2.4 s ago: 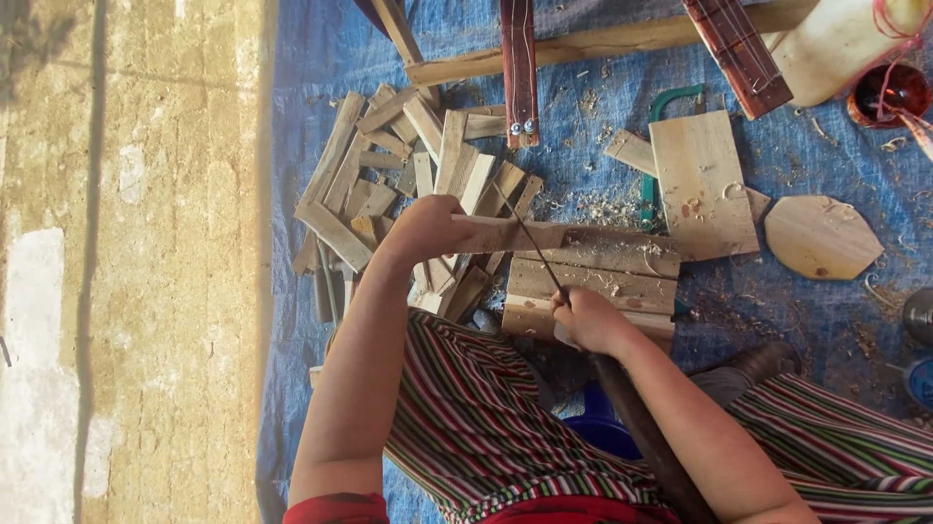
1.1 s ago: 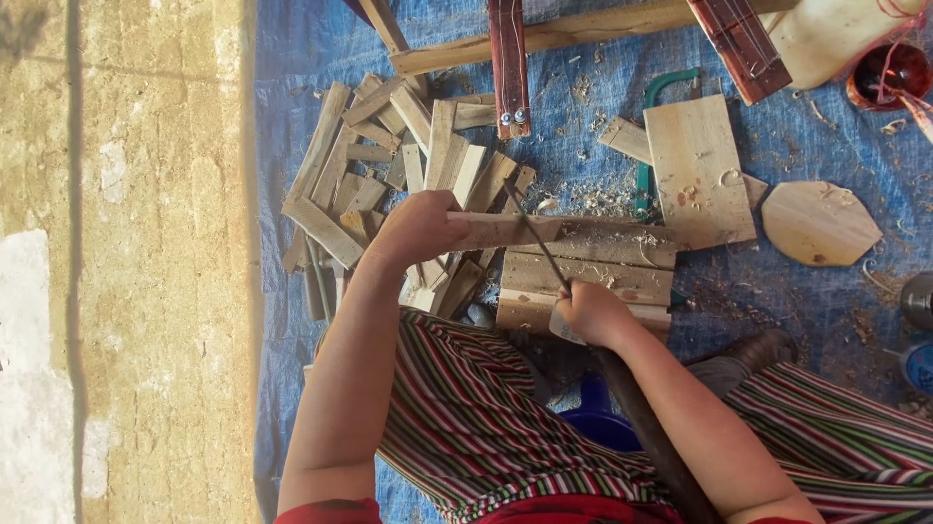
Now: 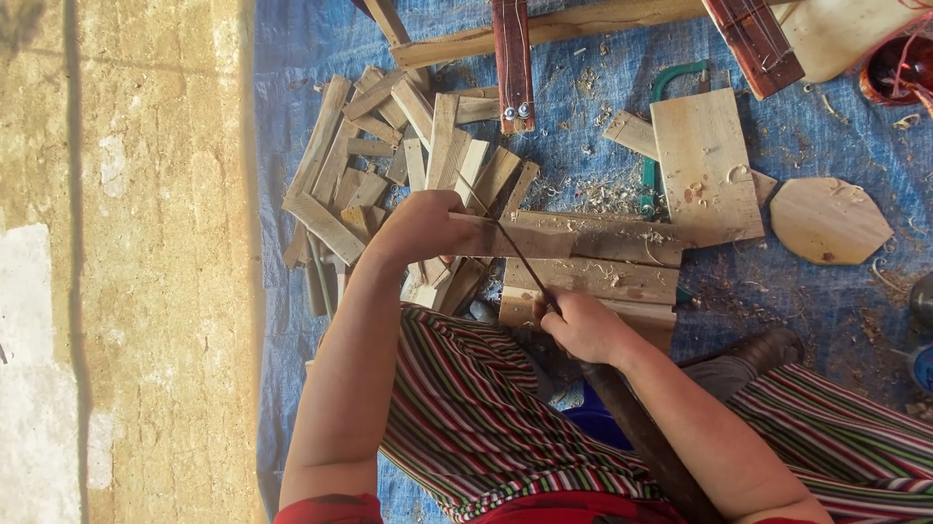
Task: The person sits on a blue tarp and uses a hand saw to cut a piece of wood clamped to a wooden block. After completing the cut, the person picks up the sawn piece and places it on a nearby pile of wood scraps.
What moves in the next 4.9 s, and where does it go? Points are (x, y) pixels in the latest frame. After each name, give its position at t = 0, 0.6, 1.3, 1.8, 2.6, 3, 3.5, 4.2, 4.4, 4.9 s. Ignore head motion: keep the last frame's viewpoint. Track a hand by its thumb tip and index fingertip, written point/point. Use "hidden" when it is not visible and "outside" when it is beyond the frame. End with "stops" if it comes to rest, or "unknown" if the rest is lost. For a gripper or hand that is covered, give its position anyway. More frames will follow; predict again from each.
long-handled curved billhook knife: (604, 378) (602, 374) (611, 367) (604, 371) (614, 358) (600, 357) (554, 324) stops
narrow pale wood strip: (499, 237) (499, 235) (497, 234) (489, 240) (485, 239) (448, 229) (441, 231) stops
wide rectangular board with red spots: (706, 167) (706, 167) (706, 167) (706, 167) (706, 167) (706, 167) (706, 167) (671, 165) (642, 139) (747, 180)
left hand: (475, 227)/(468, 223) (465, 225)/(460, 219) (476, 222)/(470, 218) (469, 219)/(468, 217) (468, 224)/(468, 219) (434, 220)/(427, 216) (417, 223)/(418, 216) (431, 205)/(419, 210) stops
right hand: (546, 321)/(541, 321) (544, 317)/(542, 321) (565, 305)/(568, 312) (557, 311)/(554, 314) (567, 295)/(574, 308) (544, 298)/(563, 298) (570, 231)/(580, 212) (682, 206)/(726, 176) (665, 189)/(673, 164) (785, 218)/(795, 191)

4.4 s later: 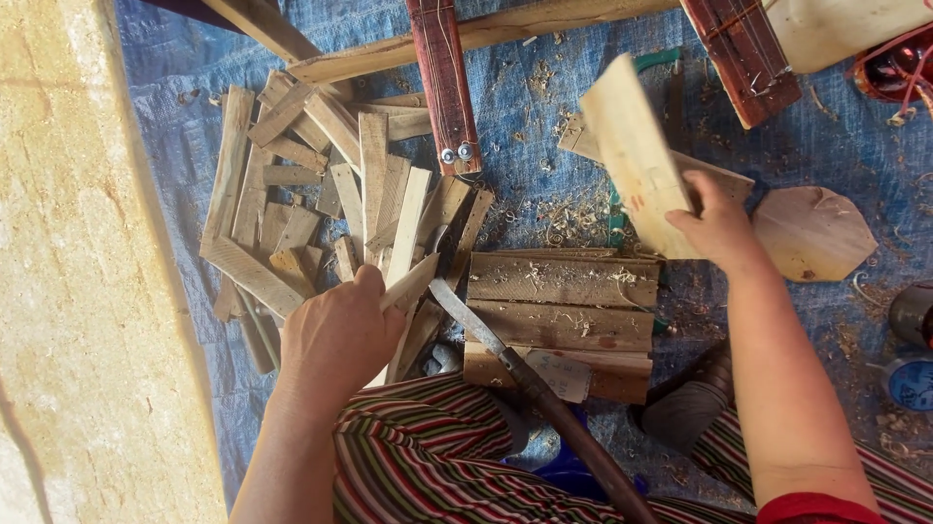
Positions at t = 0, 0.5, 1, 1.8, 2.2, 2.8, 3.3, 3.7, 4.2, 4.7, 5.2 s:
narrow pale wood strip: (402, 291) (400, 295) (408, 295) (384, 294) (344, 261) stops
wide rectangular board with red spots: (639, 157) (764, 203) (841, 248) (834, 240) stops
weathered wood plank with scored end: (697, 175) (697, 175) (697, 175) (672, 202) (601, 326) (416, 255) (413, 199) (422, 196) (431, 198) (432, 205) (443, 215)
green hacksaw: (617, 215) (617, 215) (617, 215) (617, 215) (617, 215) (617, 215) (617, 215) (628, 170) (711, 162) (776, 200) (865, 252)
left hand: (384, 303)/(367, 309) (383, 305)/(369, 309) (414, 306)/(379, 308) (389, 293)/(353, 317) (468, 288)/(435, 253) (440, 277)/(429, 234) (419, 291)/(413, 259) (423, 291)/(419, 272) (429, 288)/(419, 284) (425, 268)/(399, 283) (430, 261)/(412, 265)
right hand: (668, 217)/(675, 181) (806, 244)/(817, 211) (786, 255)/(827, 217) (670, 276)/(706, 243) (571, 327)/(578, 306) (611, 257)/(600, 248) (638, 197)/(636, 189) (598, 207)/(629, 219) (692, 182)/(690, 189) (755, 211)/(749, 209) (799, 267)/(807, 290)

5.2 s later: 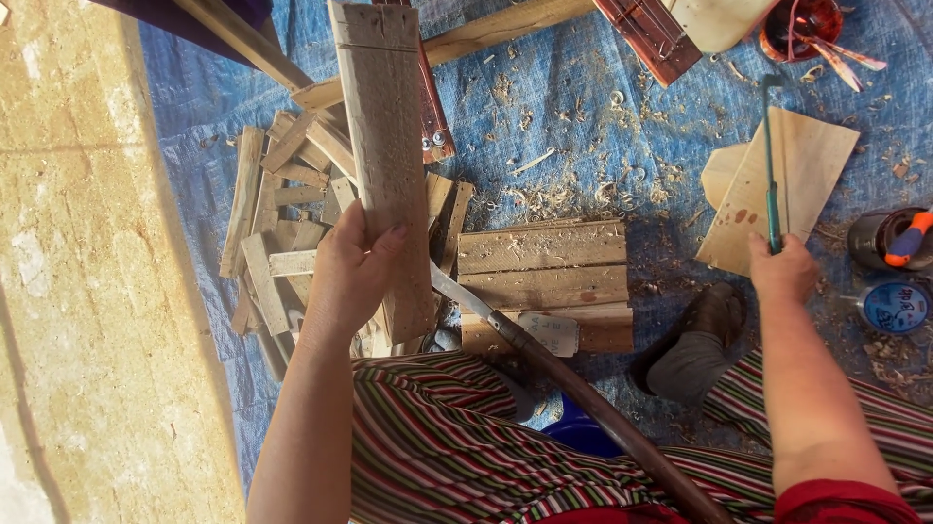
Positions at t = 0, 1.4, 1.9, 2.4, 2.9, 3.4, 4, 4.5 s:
weathered wood plank with scored end: (389, 167) (414, 195) (420, 206) (414, 212) (442, 248) (407, 257) (401, 265) (425, 264)
green hacksaw: (773, 189) (744, 256) stops
slatted wooden work block: (545, 287) (545, 312) (522, 300) stops
handful of wood shavings: (551, 198) (551, 198) (551, 198) (523, 216) hidden hidden (503, 243) (483, 266)
left hand: (397, 230)/(383, 237) (403, 279)/(404, 273) (406, 291)/(398, 289) (383, 304)/(366, 316) (397, 337)/(376, 316) (386, 343)/(371, 338) (384, 346)/(371, 345) (417, 336)/(396, 349)
right hand: (752, 233)/(765, 254) (648, 344)/(646, 348) (602, 211)/(586, 198) (560, 217)/(581, 171) (500, 202)/(497, 164) (515, 277)/(516, 273) (537, 271)/(500, 219) (507, 272)/(491, 288)

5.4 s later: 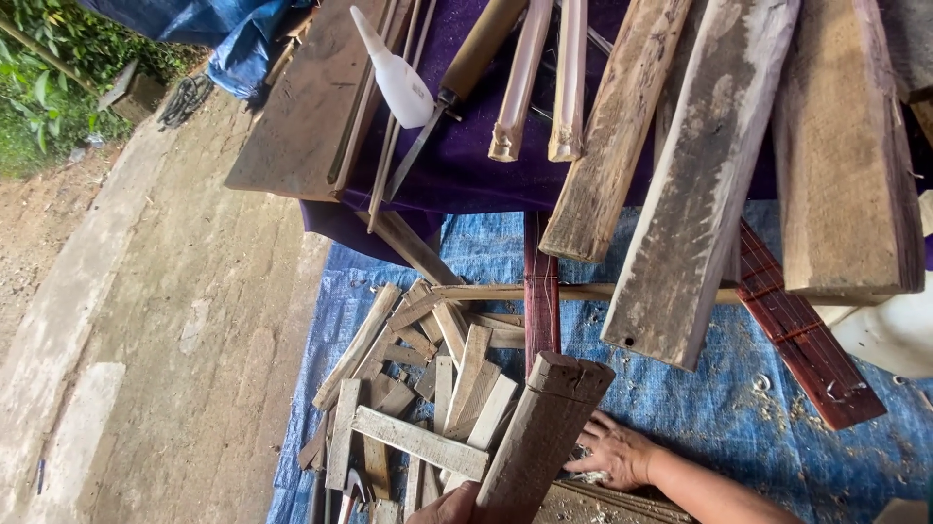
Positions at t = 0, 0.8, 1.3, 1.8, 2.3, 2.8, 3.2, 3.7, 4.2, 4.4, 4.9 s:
weathered wood plank with scored end: (535, 441) (549, 470) (593, 520) (552, 460) (571, 468) (559, 459) (578, 473) (531, 462) (524, 479) (517, 491) (514, 493)
handful of wood shavings: (586, 469) (661, 429) outside hidden hidden hidden hidden hidden hidden hidden hidden
left hand: (480, 512)/(483, 489) outside outside (528, 522)/(517, 491) (525, 516)/(518, 479) (502, 506)/(502, 473) (520, 503)/(513, 480) (505, 475)/(512, 441) (505, 491)/(506, 451) (499, 507)/(498, 465) (493, 501)/(494, 470)
right hand: (591, 486)/(565, 469) (675, 432)/(661, 407) outside outside outside outside outside outside outside outside outside

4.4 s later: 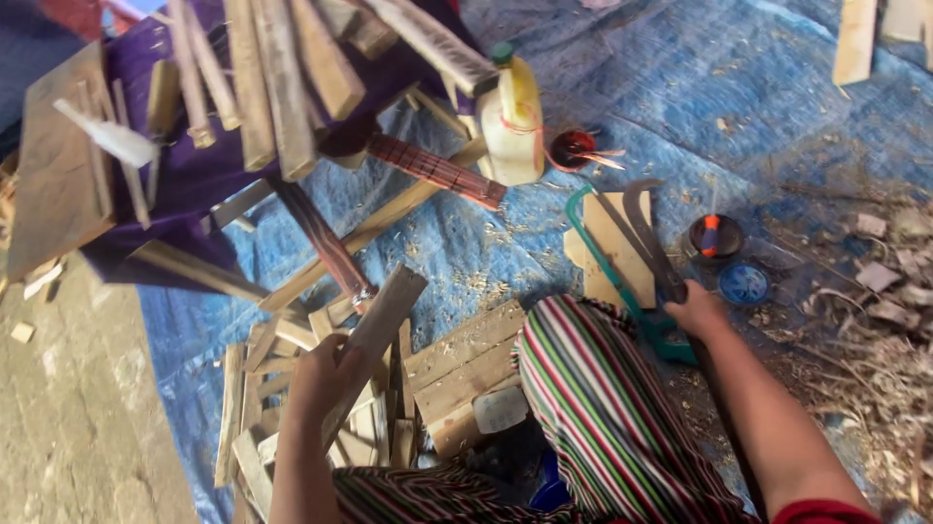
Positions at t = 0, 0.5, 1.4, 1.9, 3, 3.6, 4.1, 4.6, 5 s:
long-handled curved billhook knife: (704, 349) (693, 221) (673, 320) (655, 336) (686, 302) stops
weathered wood plank with scored end: (370, 342) (372, 344) (374, 342) (376, 332) (480, 335) (491, 358) (489, 355) (489, 355) (471, 353)
green hacksaw: (615, 279) (615, 279) (615, 279) (615, 279) hidden (647, 251) (631, 262) (636, 270) (636, 275)
slatted wooden work block: (469, 377) (469, 377) (469, 377) (469, 377) (469, 377) (469, 377) (506, 388) (504, 393) (495, 390)
left hand: (361, 353)/(352, 341) (353, 351)/(350, 343) (365, 352)/(367, 346) (374, 334)/(377, 332) (520, 348)/(489, 316) (545, 351)/(508, 325) (600, 363)/(581, 341) (573, 354)/(559, 361) (567, 344)/(548, 346)
right hand: (661, 305)/(681, 283) (662, 162)/(673, 143) (681, 333)/(692, 317) (647, 365)/(639, 348) (509, 363)/(519, 326) (746, 338)/(743, 296) (714, 342)/(711, 299) (712, 344)/(706, 299) (709, 346)/(703, 302)

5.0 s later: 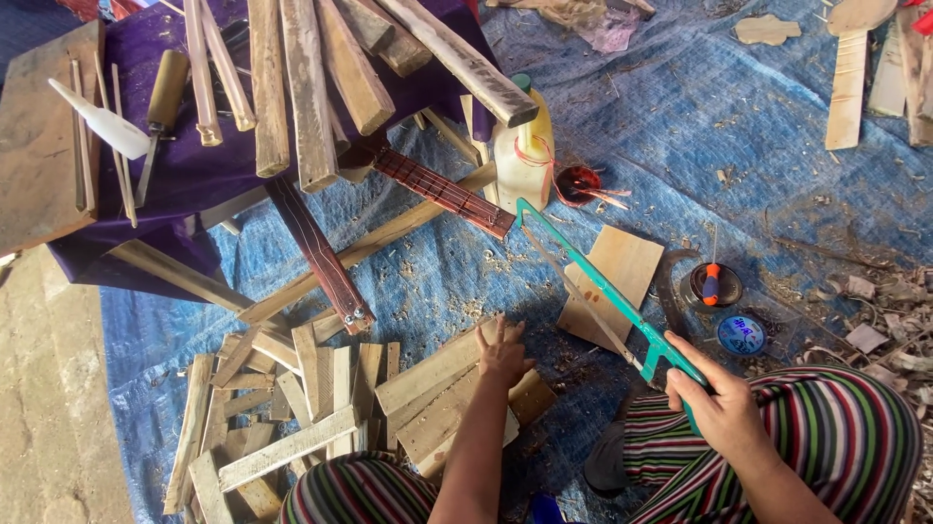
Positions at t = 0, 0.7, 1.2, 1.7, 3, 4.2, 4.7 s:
weathered wood plank with scored end: (443, 365) (448, 363) (441, 356) (430, 351) (430, 352) (427, 357) (423, 357)
green hacksaw: (612, 298) (551, 326) (514, 339) (478, 330) (488, 329) (452, 299) (456, 314)
slatted wooden work block: (464, 406) (461, 386) stops
left hand: (539, 364)/(520, 365) (477, 351)/(458, 338) (450, 346)/(448, 333) (457, 331)/(440, 339) (452, 327)/(439, 340) (451, 334)/(436, 337) (459, 346)/(439, 332)
right hand: (675, 374)/(672, 331) (666, 412)/(657, 378) (622, 430)/(615, 389) (589, 446)/(582, 404) (575, 424)/(577, 402) (519, 347)/(520, 333) (536, 382)/(530, 355)

